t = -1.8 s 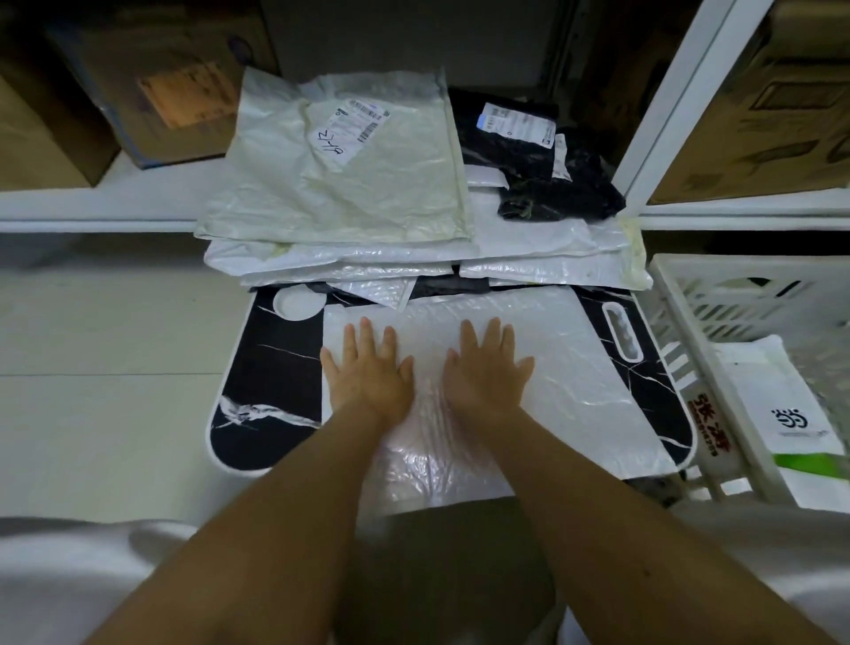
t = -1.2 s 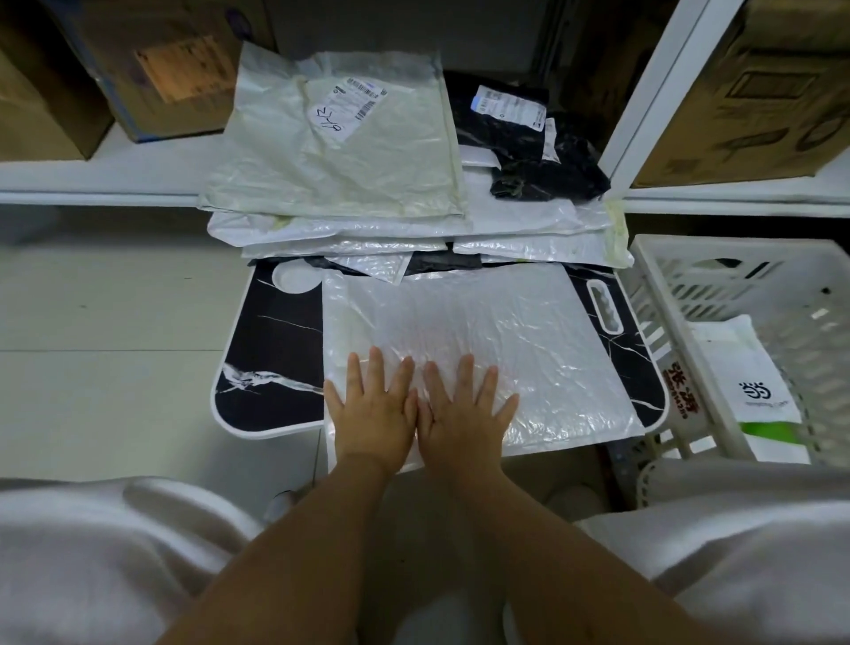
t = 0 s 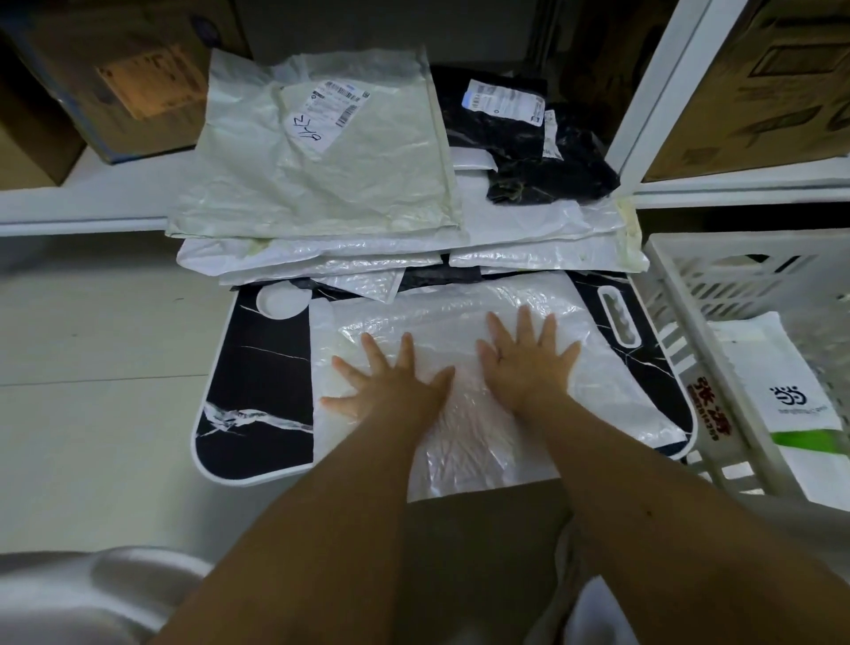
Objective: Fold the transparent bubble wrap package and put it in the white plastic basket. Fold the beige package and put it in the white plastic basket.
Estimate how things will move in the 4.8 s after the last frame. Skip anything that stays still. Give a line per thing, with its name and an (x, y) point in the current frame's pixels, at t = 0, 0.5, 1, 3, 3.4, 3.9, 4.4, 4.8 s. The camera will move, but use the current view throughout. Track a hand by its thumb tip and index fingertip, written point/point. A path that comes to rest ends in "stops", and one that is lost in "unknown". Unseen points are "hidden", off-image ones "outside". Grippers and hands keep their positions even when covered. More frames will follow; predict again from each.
translucent white bubble wrap package: (471, 372) (471, 377) (469, 392) (737, 415) (731, 420) (737, 412) (776, 349) (776, 349)
left hand: (453, 365)/(405, 328) (403, 354)/(378, 330) (329, 395)/(301, 374) (718, 373)/(693, 333) (698, 412)/(682, 396) (730, 398)/(714, 372) (788, 333)/(762, 326) (629, 254)/(621, 268)
right hand: (481, 338)/(492, 308) (516, 337)/(534, 315) (602, 357)/(611, 322) (801, 362)/(826, 340) (683, 395)/(719, 377) (690, 400)/(724, 371) (793, 322)/(783, 340) (758, 267)/(746, 274)

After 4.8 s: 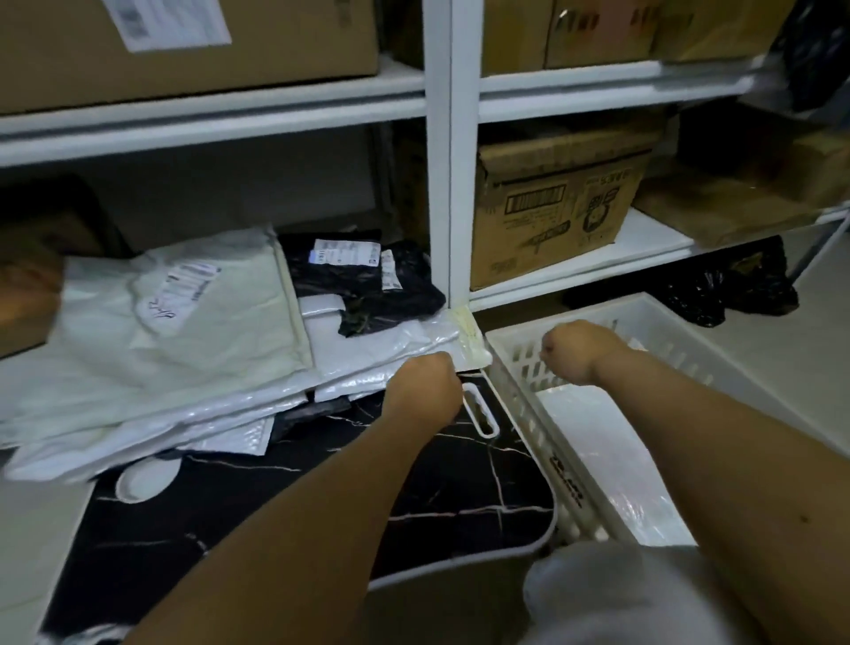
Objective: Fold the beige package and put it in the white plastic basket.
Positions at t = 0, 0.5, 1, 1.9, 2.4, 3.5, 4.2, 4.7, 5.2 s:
beige package with shipping label: (166, 332) (201, 328) (219, 320) (247, 372) (311, 433) (351, 460) (362, 468) (371, 465) (381, 498)
left hand: (444, 366)/(444, 378) (132, 392)/(122, 380) (29, 416)/outside (93, 527)/(103, 500) outside/(229, 644) (311, 579)/(293, 532) (315, 533)/(297, 491) (308, 462)/(284, 415) (316, 472)/(294, 439)
right hand: (550, 351)/(550, 356) (272, 346)/(293, 337) (295, 334)/(301, 306) (336, 379)/(326, 368) (457, 513)/(436, 485) (333, 585)/(345, 542) (324, 521)/(333, 476) (323, 448)/(334, 400) (325, 471)/(338, 431)

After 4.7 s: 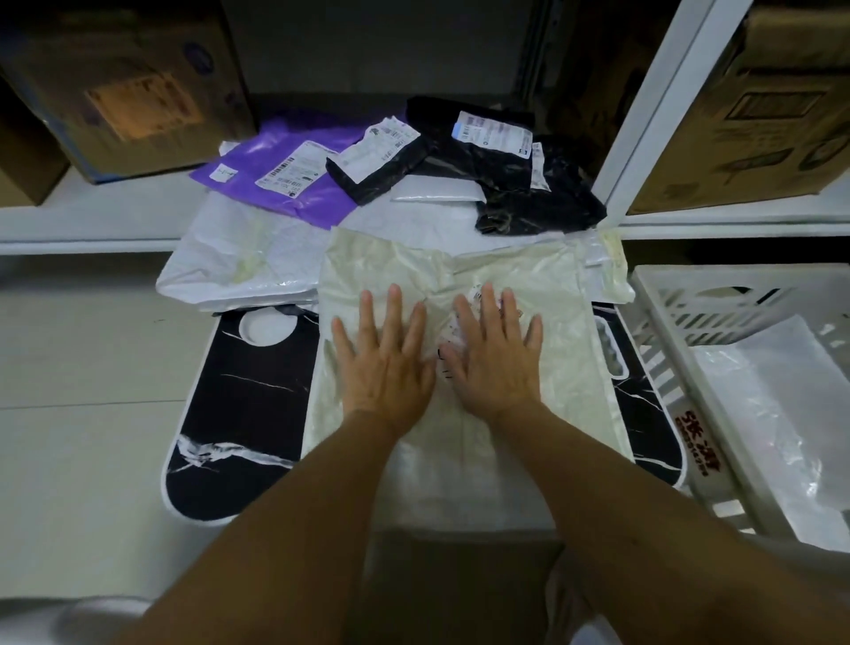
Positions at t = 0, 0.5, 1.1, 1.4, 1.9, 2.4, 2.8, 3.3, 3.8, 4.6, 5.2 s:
beige package with shipping label: (458, 372) (459, 400) (456, 403) (460, 407) (461, 406) (459, 402) (462, 401) (459, 396) (457, 394) (456, 398) (460, 402)
left hand: (432, 353)/(415, 299) (432, 365)/(409, 327) (431, 354)/(393, 315) (423, 361)/(396, 329) (423, 451)/(409, 405) (432, 434)/(392, 392) (446, 382)/(348, 374) (446, 356)/(416, 342) (453, 355)/(405, 320) (395, 355)/(355, 332) (440, 424)/(413, 373)
right hand: (446, 343)/(463, 298) (438, 367)/(451, 331) (444, 347)/(466, 312) (474, 356)/(497, 330) (439, 441)/(447, 400) (464, 434)/(480, 391) (494, 385)/(552, 376) (485, 369)/(485, 334) (461, 356)/(470, 328) (505, 347)/(534, 322) (479, 415)/(503, 374)

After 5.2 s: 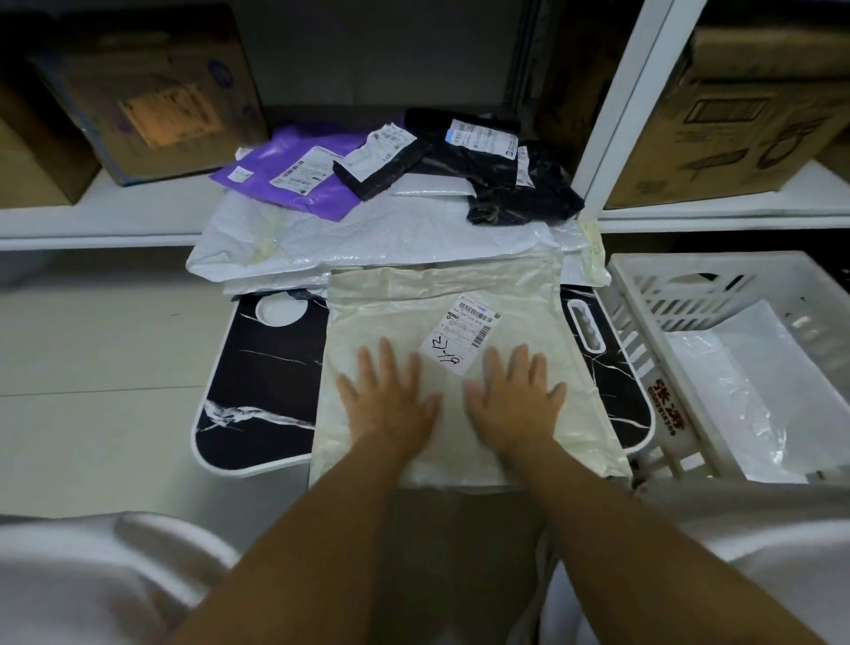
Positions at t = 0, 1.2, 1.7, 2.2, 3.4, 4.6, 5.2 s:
beige package with shipping label: (454, 370) (449, 395) (472, 445) (568, 346) outside outside (818, 426)
left hand: (436, 388)/(412, 346) (327, 407)/(294, 399) (331, 388)/(332, 383) (381, 279)/(375, 264) (786, 449)/(747, 435) (672, 500)/(654, 473) (706, 462)/(692, 449)
right hand: (471, 380)/(493, 347) (563, 403)/(592, 392) (582, 377)/(589, 369) (743, 257)/(762, 244) outside (735, 498)/(751, 513) (650, 473)/(682, 445)

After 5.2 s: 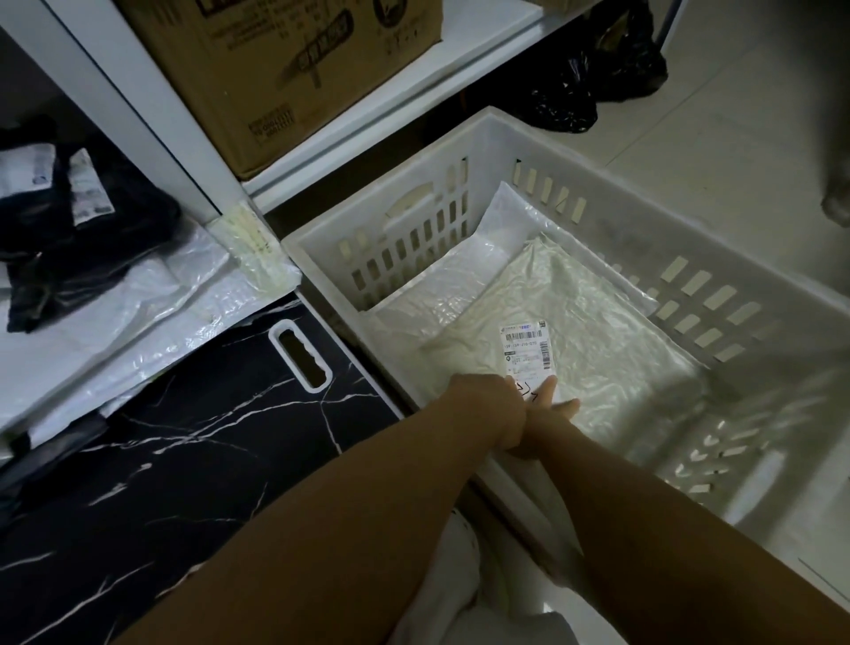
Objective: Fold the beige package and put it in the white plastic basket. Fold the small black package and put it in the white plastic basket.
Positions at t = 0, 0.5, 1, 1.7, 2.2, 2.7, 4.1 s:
beige package with shipping label: (558, 362) (487, 401) stops
small black package with white label: outside outside outside outside outside outside (102, 563)
left hand: (512, 417)/(501, 399) (479, 345)/(478, 343) outside outside outside outside outside/(66, 637)
right hand: (490, 431)/(506, 375) (517, 378)/(527, 362) (222, 368)/(259, 390) outside unknown

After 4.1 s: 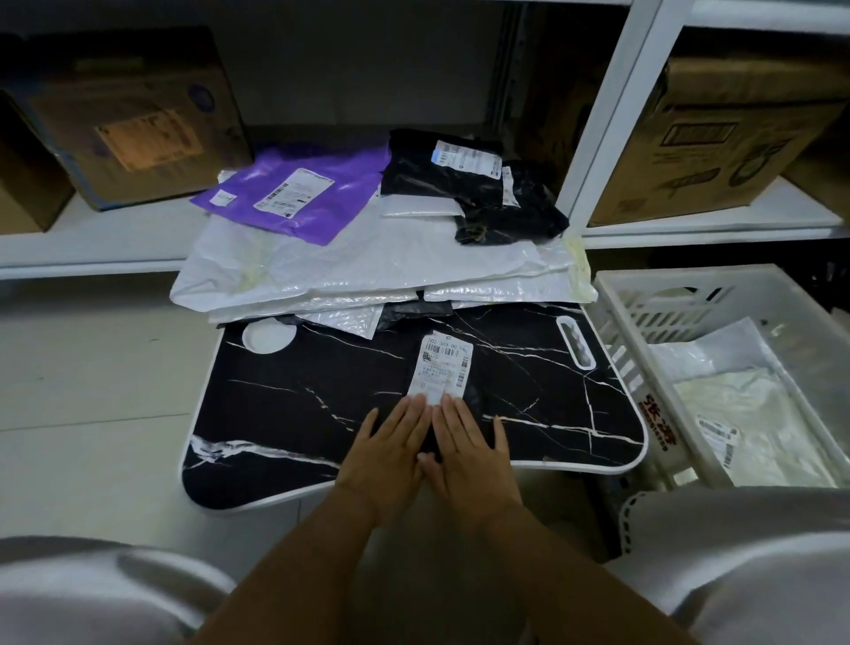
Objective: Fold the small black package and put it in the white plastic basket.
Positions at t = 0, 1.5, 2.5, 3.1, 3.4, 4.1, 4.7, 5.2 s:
small black package with white label: (442, 379) (448, 371) (443, 374) (444, 374) (446, 374) (446, 380) (530, 303) (724, 320)
left hand: (432, 455)/(435, 400) (448, 384)/(447, 357) (434, 440)/(438, 391) (439, 398)/(440, 374) (442, 388)/(440, 356) (426, 393)/(417, 372) (508, 343)/(505, 322) (694, 330)/(701, 300)
right hand: (425, 440)/(440, 432) (451, 384)/(456, 354) (430, 434)/(442, 392) (448, 410)/(444, 372) (448, 390)/(448, 359) (475, 393)/(488, 373) (574, 318)/(556, 317) (747, 343)/(737, 334)

